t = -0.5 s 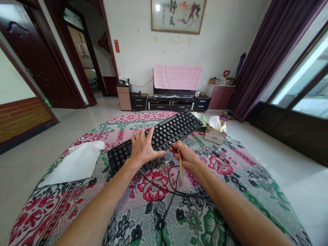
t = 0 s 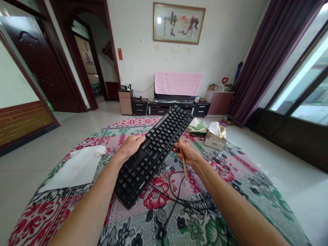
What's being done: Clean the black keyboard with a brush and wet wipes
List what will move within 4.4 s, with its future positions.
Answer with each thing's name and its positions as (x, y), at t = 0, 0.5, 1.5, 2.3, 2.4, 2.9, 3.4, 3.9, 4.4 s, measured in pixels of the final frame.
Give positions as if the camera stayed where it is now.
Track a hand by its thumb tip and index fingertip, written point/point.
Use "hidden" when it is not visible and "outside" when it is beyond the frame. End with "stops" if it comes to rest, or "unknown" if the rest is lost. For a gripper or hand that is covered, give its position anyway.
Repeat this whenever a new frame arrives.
black wired keyboard: (156, 146) (156, 148) (156, 150) (155, 135) (154, 130) (150, 118) (148, 122) (146, 124) (152, 131)
small wooden-handled brush: (183, 161) (183, 162) (183, 166) (176, 169) (175, 168) (175, 164) (182, 160) (177, 136) (180, 131)
left hand: (147, 137)/(145, 145) (146, 138)/(145, 143) (141, 147)/(140, 151) (142, 138)/(140, 140) (141, 136)/(140, 138) (137, 134)/(138, 135) (136, 128)/(139, 130) (135, 128)/(135, 130) (153, 138)/(150, 140)
right hand: (173, 145)/(178, 144) (173, 148)/(178, 146) (172, 151)/(178, 150) (160, 156)/(162, 152) (159, 155)/(160, 150) (159, 150)/(160, 149) (165, 149)/(165, 150) (172, 143)/(167, 140) (180, 135)/(174, 131)

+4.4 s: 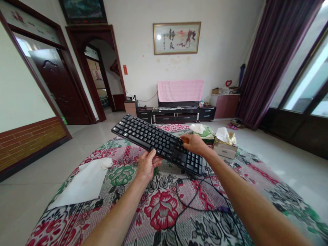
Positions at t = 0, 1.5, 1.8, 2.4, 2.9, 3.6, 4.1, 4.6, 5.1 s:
black wired keyboard: (156, 141) (155, 141) (154, 143) (154, 142) (159, 146) (164, 160) (162, 165) (161, 167) (160, 164)
small wooden-handled brush: (186, 140) (215, 168) (220, 164) (213, 157) (222, 175) (226, 176) (218, 160) (179, 192) (200, 176)
left hand: (157, 149)/(155, 151) (155, 148)/(153, 150) (154, 150)/(152, 151) (151, 148)/(149, 150) (161, 155)/(160, 157) (165, 169)/(167, 171) (169, 182)/(167, 156) (168, 177)/(173, 165) (169, 171)/(172, 162)
right hand: (185, 144)/(179, 140) (203, 147)/(207, 151) (207, 143)/(208, 145) (202, 159)/(202, 158) (204, 150)/(206, 154) (206, 150)/(208, 155) (208, 159)/(213, 167) (175, 205)/(180, 195) (202, 181)/(200, 179)

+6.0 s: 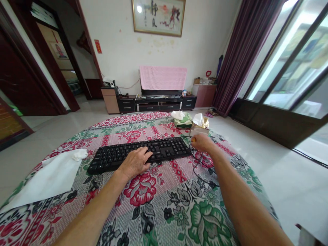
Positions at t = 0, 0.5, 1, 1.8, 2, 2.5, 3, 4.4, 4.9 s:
black wired keyboard: (141, 153) (141, 156) (141, 159) (141, 158) (141, 158) (140, 159) stops
small wooden-handled brush: (194, 140) (170, 138) (176, 148) (138, 141) (143, 140) (171, 133) (167, 138) (163, 139) (163, 139)
left hand: (148, 161)/(151, 154) (152, 166)/(152, 160) (154, 153)/(154, 150) (140, 139)/(140, 140) (144, 139)/(146, 145) (156, 174)/(152, 145) (155, 174)/(152, 146) (157, 174)/(150, 145) (157, 171)/(149, 146)
right hand: (193, 144)/(191, 144) (172, 142)/(167, 140) (163, 130)/(160, 128) (142, 149)/(140, 140) (148, 139)/(145, 138) (171, 131)/(171, 133) (172, 130)/(169, 137) (160, 137)/(165, 146) (162, 137)/(165, 145)

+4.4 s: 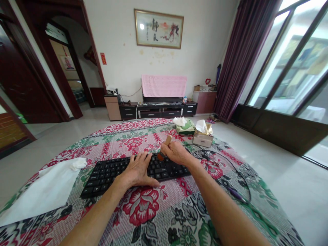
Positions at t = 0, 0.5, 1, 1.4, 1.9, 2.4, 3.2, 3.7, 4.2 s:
small wooden-handled brush: (165, 148) (165, 147) (187, 142) (170, 143) (185, 139) (190, 137) (169, 144) (179, 140) (181, 139)
right hand: (163, 145)/(167, 155) (164, 145)/(168, 153) (186, 139)/(187, 144) (166, 146)/(166, 148) (182, 140)/(181, 143) (186, 140)/(186, 142) (166, 145)/(164, 146) (177, 141)/(176, 144) (179, 139)/(178, 142)

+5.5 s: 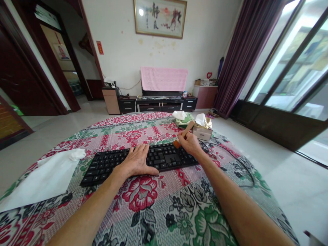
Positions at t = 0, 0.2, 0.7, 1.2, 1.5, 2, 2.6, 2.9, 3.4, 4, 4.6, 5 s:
small wooden-handled brush: (184, 134) (187, 134) (187, 135) (190, 136) (190, 135) (191, 137) (189, 140) (196, 138) (197, 138) (194, 137) (192, 138) (198, 137)
right hand: (180, 136)/(178, 137) (185, 137)/(183, 138) (184, 138)/(182, 138) (186, 139)/(184, 140) (185, 138)/(183, 138) (186, 140)/(183, 141) (184, 144)/(181, 143) (191, 141)/(188, 142) (192, 140)/(190, 141) (189, 140)/(186, 140) (188, 140)/(185, 139) (192, 140)/(188, 139)

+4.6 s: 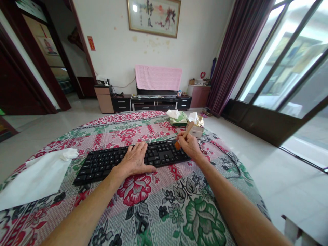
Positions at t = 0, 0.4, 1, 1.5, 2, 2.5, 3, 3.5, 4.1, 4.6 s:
small wooden-handled brush: (184, 135) (190, 134) (180, 139) (181, 138) (178, 141) (178, 141) (185, 143) (185, 143) (193, 139) (196, 139)
left hand: (155, 170)/(149, 144) (155, 170)/(149, 145) (155, 170)/(149, 145) (154, 169)/(149, 145) (155, 169)/(148, 146) (154, 167)/(142, 149) stops
right hand: (181, 138)/(178, 137) (184, 138)/(181, 137) (177, 141)/(174, 141) (178, 141)/(175, 140) (177, 143)/(173, 142) (175, 144)/(173, 144) (180, 145)/(178, 145) (181, 143)/(179, 144) (187, 139)/(185, 140) (188, 139)/(186, 140)

